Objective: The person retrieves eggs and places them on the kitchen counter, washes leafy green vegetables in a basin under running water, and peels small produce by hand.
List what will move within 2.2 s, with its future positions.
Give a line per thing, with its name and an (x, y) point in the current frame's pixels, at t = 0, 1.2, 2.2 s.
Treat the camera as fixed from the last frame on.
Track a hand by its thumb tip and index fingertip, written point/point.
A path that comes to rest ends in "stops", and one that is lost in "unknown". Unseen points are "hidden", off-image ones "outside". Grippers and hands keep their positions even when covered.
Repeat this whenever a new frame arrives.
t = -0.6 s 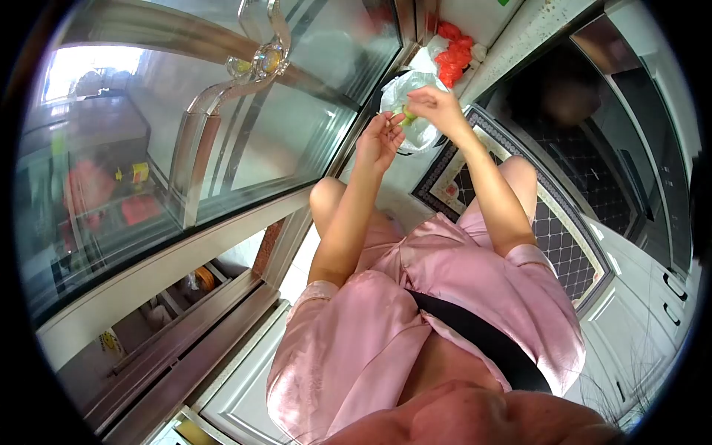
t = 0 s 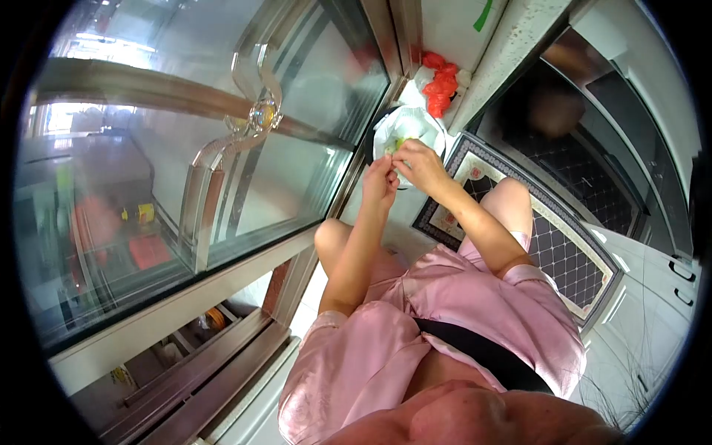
small pale green onion piece: (392, 159) (387, 171) (510, 374)
left hand: (387, 156)/(389, 158) (382, 164)/(384, 169) (483, 399)/(484, 396)
right hand: (398, 162)/(400, 161) (410, 143)/(406, 144) (559, 240)/(546, 218)

